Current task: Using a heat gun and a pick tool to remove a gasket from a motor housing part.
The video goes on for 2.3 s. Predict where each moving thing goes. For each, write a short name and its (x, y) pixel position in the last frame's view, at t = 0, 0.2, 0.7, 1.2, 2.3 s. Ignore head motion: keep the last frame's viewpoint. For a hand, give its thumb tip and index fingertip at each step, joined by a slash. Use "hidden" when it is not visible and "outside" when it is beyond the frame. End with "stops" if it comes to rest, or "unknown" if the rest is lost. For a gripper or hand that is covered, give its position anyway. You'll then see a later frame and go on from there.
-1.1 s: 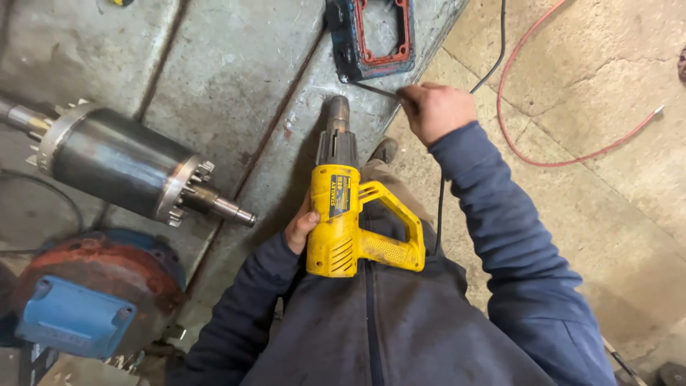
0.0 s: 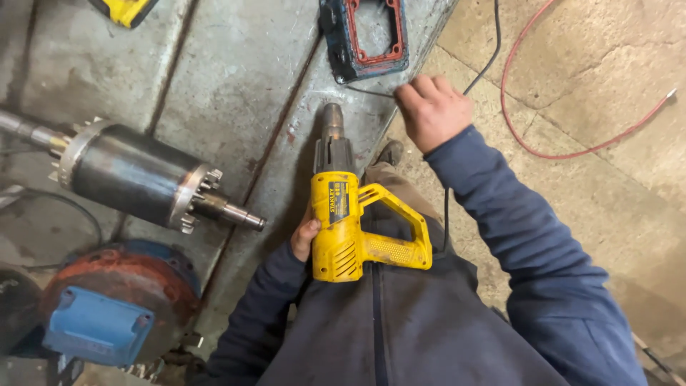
thin metal pick tool: (377, 94) (402, 92) (408, 83) (375, 95) hidden
right hand: (400, 98)/(401, 93) (423, 100)/(426, 97) (428, 88)/(430, 88) (404, 104)/(402, 100) (473, 41)/(459, 56)

